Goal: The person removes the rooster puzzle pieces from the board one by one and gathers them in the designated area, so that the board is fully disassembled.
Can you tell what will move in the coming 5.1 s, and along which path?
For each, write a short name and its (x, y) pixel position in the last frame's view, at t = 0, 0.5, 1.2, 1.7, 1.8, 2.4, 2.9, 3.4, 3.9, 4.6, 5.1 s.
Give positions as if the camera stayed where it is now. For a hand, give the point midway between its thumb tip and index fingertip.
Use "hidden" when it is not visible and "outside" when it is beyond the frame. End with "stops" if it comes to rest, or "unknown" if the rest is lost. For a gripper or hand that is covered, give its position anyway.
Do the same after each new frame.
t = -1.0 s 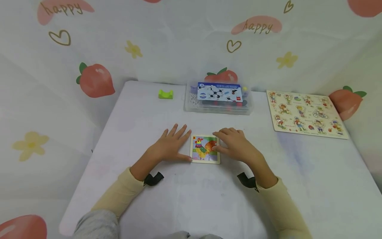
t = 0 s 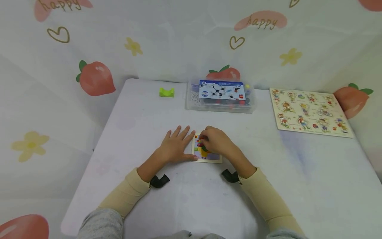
rooster head puzzle piece with red sun: (199, 139) (199, 140) (199, 140) (199, 140) (199, 140) (199, 139) (210, 137) (227, 140) (231, 139) stops
right hand: (199, 141) (199, 140) (198, 143) (198, 141) (197, 140) (199, 137) (210, 135) (228, 137) (232, 138) (229, 141) (227, 141)

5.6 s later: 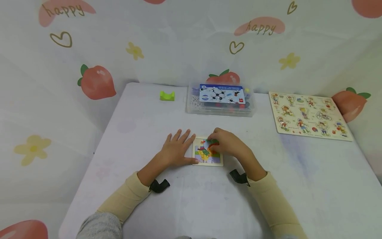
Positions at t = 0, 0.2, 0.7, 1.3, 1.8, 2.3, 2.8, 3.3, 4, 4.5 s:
light blue puzzle piece with red comb: (207, 143) (206, 143) (206, 143) (207, 142) (207, 142) (207, 143) (208, 141) (216, 141) (229, 142) (239, 142)
right hand: (207, 146) (205, 148) (205, 147) (206, 146) (206, 142) (207, 141) (209, 140) (217, 139) (232, 140) (241, 141)

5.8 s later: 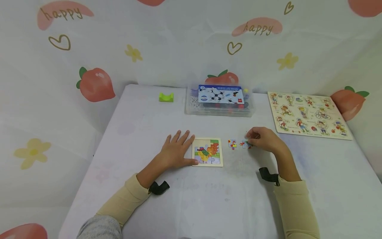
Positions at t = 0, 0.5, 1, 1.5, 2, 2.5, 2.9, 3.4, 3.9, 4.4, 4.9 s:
green and red tail corner puzzle piece: (215, 144) (215, 144) (215, 144) (214, 144) (214, 144) (214, 144) (213, 144) (212, 145) (214, 145) (225, 143) (237, 143)
right hand: (247, 141) (226, 144) (214, 146) (213, 147) (213, 147) (216, 146) (210, 146) (210, 147) (213, 144) (224, 141) (238, 141)

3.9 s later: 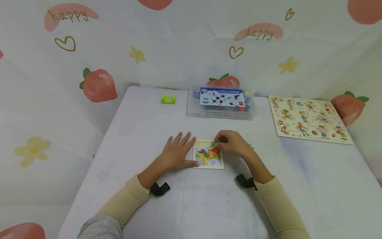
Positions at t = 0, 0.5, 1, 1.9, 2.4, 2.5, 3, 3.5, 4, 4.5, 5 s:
green and red tail corner puzzle piece: (215, 147) (226, 145) (238, 145) (261, 148) stops
right hand: (215, 145) (225, 143) (239, 143) (261, 147) (260, 147) (257, 146) (211, 152) (200, 156) (201, 154) (202, 152) (206, 151)

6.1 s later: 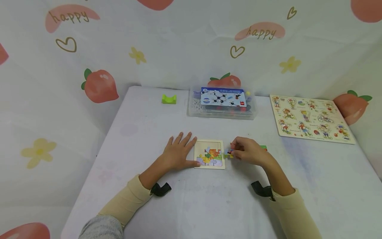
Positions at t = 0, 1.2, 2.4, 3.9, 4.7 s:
blue and green rooster neck puzzle piece: (228, 154) (235, 157) hidden hidden (236, 158)
green and yellow rooster wing puzzle piece: (209, 154) (209, 154) (208, 154) (210, 154) (225, 154)
right hand: (231, 153) (238, 155) (208, 155) (211, 152) (227, 152)

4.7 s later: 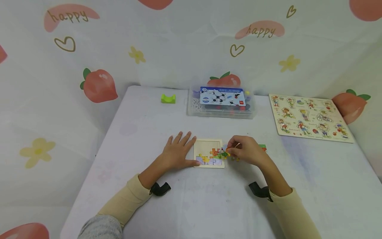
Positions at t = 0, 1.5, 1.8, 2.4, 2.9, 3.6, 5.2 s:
green and yellow rooster wing puzzle piece: (225, 153) (250, 160) (250, 158) (249, 158) (248, 161) hidden hidden
right hand: (227, 151) (252, 159) (251, 158) (251, 158) (241, 155) (216, 153) (217, 153)

